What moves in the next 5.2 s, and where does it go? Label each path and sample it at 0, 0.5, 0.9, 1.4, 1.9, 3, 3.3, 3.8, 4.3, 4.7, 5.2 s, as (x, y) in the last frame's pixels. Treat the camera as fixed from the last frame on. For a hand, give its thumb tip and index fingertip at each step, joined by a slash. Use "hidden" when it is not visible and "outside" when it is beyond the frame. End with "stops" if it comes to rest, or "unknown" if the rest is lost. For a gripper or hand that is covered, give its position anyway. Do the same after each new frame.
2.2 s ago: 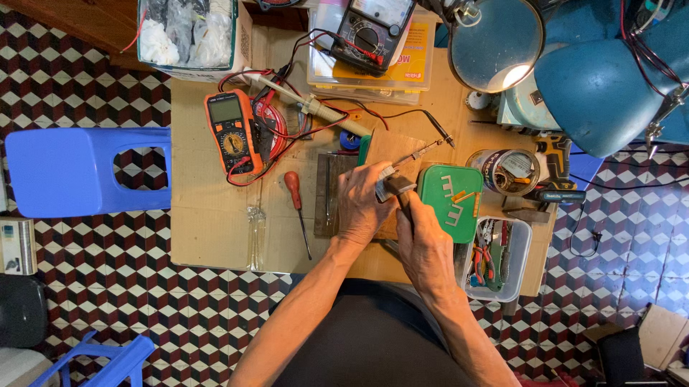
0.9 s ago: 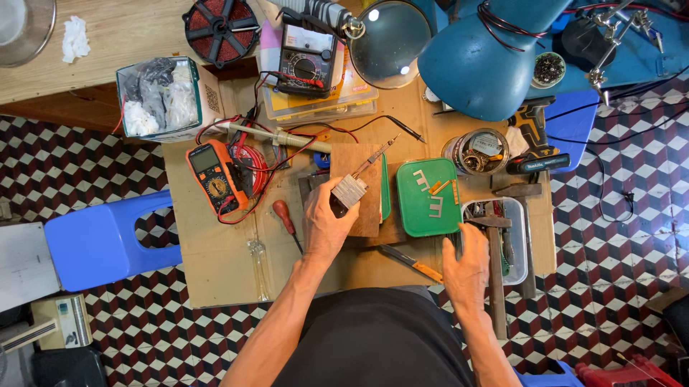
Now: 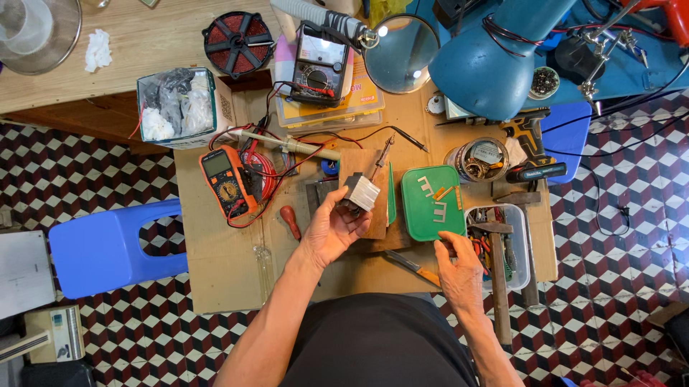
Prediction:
small transformer with wire leads: (362, 193) (359, 193) (359, 189) (365, 186) (379, 205) (373, 188) (375, 187) (387, 185) (411, 173) (419, 158) (421, 149)
left hand: (342, 188)/(360, 200) (339, 189)/(356, 198) (353, 195)/(348, 188) (385, 205)/(351, 187) (364, 219)/(374, 176) (366, 207)/(365, 176) (366, 205)/(366, 175) (384, 204)/(385, 166) (387, 175)/(375, 167) (402, 156)/(383, 133) (396, 157)/(383, 135)
right hand: (438, 244)/(441, 233) (442, 246)/(445, 236) (431, 240)/(432, 230) (374, 193)/(374, 181) (389, 198)/(381, 179) (393, 183)/(384, 172) (388, 184)/(383, 173) (390, 181)/(380, 178) (420, 169)/(409, 161) (414, 165)/(415, 144) (413, 159)/(428, 134)

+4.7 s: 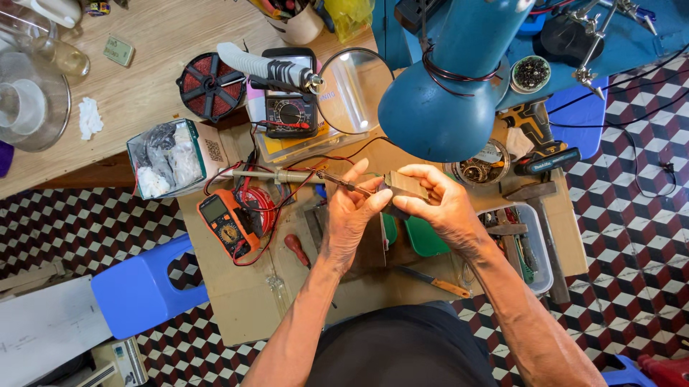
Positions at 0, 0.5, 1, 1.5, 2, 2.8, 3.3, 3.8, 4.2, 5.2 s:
small transformer with wire leads: (406, 190) (407, 179) (401, 185) (375, 204) (363, 228) (346, 240) (341, 232) stops
wooden-handled hammer: (515, 260) (515, 260) (515, 260) (515, 260) (515, 260) (515, 260) (491, 272) (514, 262) (365, 271) (342, 267)
left hand: (384, 197)/(366, 162) (381, 192)/(367, 165) (367, 190)/(382, 180) (356, 202)/(375, 190) (345, 224)/(367, 215) (333, 226)/(336, 219) (360, 250)/(337, 214) (356, 243)/(336, 220) stops
right hand: (400, 202)/(401, 172) (398, 196)/(413, 162) (391, 200)/(411, 167) (366, 226)/(387, 187) (358, 255)/(371, 211) (347, 253)/(350, 243) (480, 257)/(493, 247) (507, 263)/(526, 255) (374, 268)/(377, 240) (351, 264)/(352, 239)

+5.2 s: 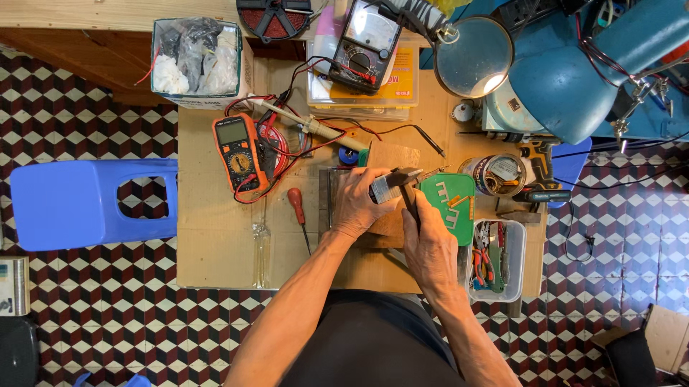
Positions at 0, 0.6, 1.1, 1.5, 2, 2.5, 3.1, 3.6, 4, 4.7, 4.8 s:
small transformer with wire leads: (383, 189) (382, 190) (384, 187) (387, 189) (403, 198) (412, 213) (405, 205) (398, 200) (406, 188) (412, 194) (411, 192)
wooden-handled hammer: (412, 209) (409, 212) (412, 221) (423, 230) (502, 279) (503, 281) (499, 291) (499, 291) (499, 291) (501, 277) (502, 275)
left hand: (400, 201)/(385, 176) (396, 200)/(385, 174) (395, 199)/(385, 173) (397, 200)/(387, 170) (402, 204)/(394, 180) (413, 222)/(405, 187) (409, 214)/(395, 184) (379, 214)/(372, 186) (394, 235)/(397, 205) (415, 206)/(417, 182) (415, 204)/(417, 180)
right hand: (405, 214)/(416, 191) (403, 218)/(412, 194) (408, 228)/(417, 203) (422, 237)/(433, 215) (495, 284)/(514, 274) (478, 278)/(498, 264) (463, 281)/(478, 263) (420, 217)/(429, 192) (456, 213)/(461, 193) (491, 270)/(507, 267) (496, 266)/(509, 263)

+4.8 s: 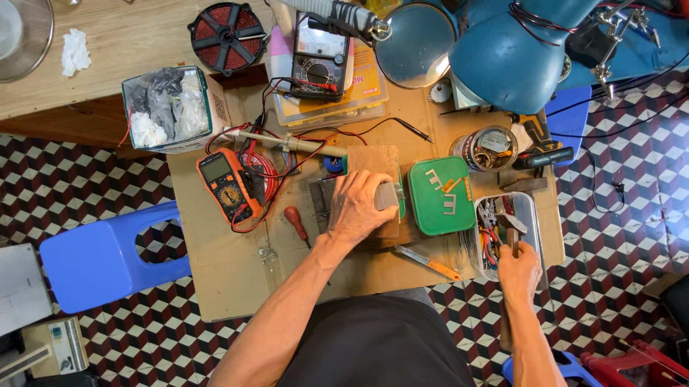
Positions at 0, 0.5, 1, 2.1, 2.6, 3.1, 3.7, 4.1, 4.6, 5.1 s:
wooden-handled hammer: (514, 253) (406, 212) (402, 218) (513, 268) stops
E-shaped metal lamination: (434, 180) (434, 180) (434, 180) (429, 182) (433, 183) (426, 189) stops
left hand: (393, 206)/(388, 182) (392, 208)/(383, 178) (388, 208)/(380, 180) (383, 216)/(368, 176) (398, 203)/(387, 180) (427, 186)/(427, 170) (427, 196)/(426, 173) stops
right hand: (504, 244)/(519, 239) (399, 213)/(406, 188) (394, 218)/(400, 195) (431, 188)/(442, 177) (438, 187)/(446, 185) (439, 194)/(440, 188) (439, 192)/(434, 183) (436, 193)/(432, 186) (437, 192)/(432, 186) (442, 188)/(438, 181)

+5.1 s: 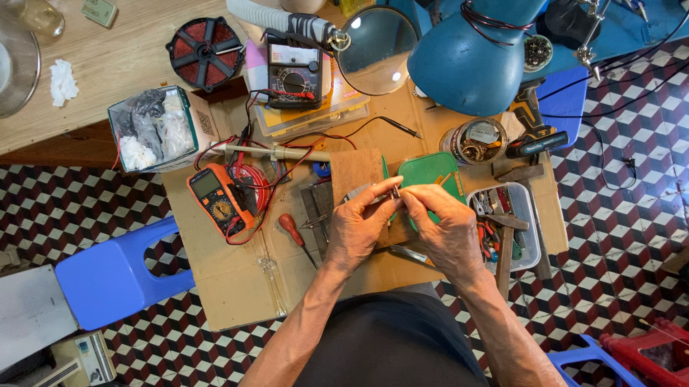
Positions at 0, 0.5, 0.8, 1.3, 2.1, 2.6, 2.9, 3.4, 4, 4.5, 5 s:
orange-handled knife: (415, 256) (421, 260) (439, 259) (410, 230) (408, 195) (407, 197) (405, 200) (399, 200) (428, 232) (434, 203) (388, 272)
E-shaped metal lamination: (395, 192) (348, 237) (366, 218) (386, 199) (386, 188) (388, 188) (390, 190) (396, 183) (389, 202) (411, 179) (411, 179)
left hand: (398, 203)/(398, 178) (353, 245)/(357, 235) (354, 225)/(365, 218) (375, 195)/(383, 189) (378, 176)/(387, 169) (380, 176)/(390, 171) (383, 179)/(397, 174) (390, 186)/(408, 172) (375, 192)/(397, 185) (327, 230)/(345, 224) (353, 240)/(366, 223)
right hand: (410, 196)/(406, 189) (421, 268)/(421, 257) (443, 272)/(438, 256) (416, 213)/(394, 191) (417, 189)/(391, 176) (417, 191)/(393, 175) (414, 196)/(395, 180) (409, 202)/(396, 185) (440, 212)/(419, 202) (434, 178)/(427, 184) (376, 259)/(381, 243)

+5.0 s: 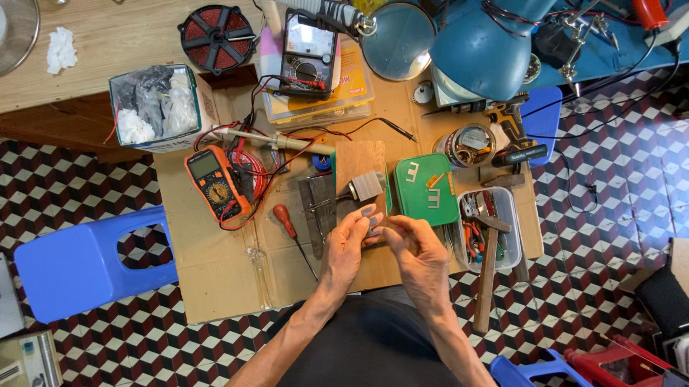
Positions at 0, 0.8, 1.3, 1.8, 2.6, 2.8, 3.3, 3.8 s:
small transformer with wire leads: (367, 186) (367, 186) (367, 186) (364, 188) (363, 184) (364, 180) (367, 171) (363, 172)
orange-handled knife: (406, 234) (386, 262) (387, 241) (395, 217) (409, 218) stops
E-shaped metal lamination: (376, 225) (374, 239) (369, 226) (384, 216) (389, 210) (391, 210) (396, 204) (392, 203)
left hand: (363, 218)/(374, 206) (371, 252)/(371, 232) (365, 235)/(366, 218) (354, 217)/(340, 184) (354, 200)/(347, 175) (353, 187)/(349, 167) (360, 189)/(355, 162) (353, 188)/(353, 157)
right hand: (386, 234)/(390, 221) (375, 260)/(374, 253) (371, 246)/(371, 237) (386, 229)/(386, 229) (393, 223)/(393, 222) (395, 223)/(395, 222) (401, 216)/(398, 217) (397, 216)/(395, 217)

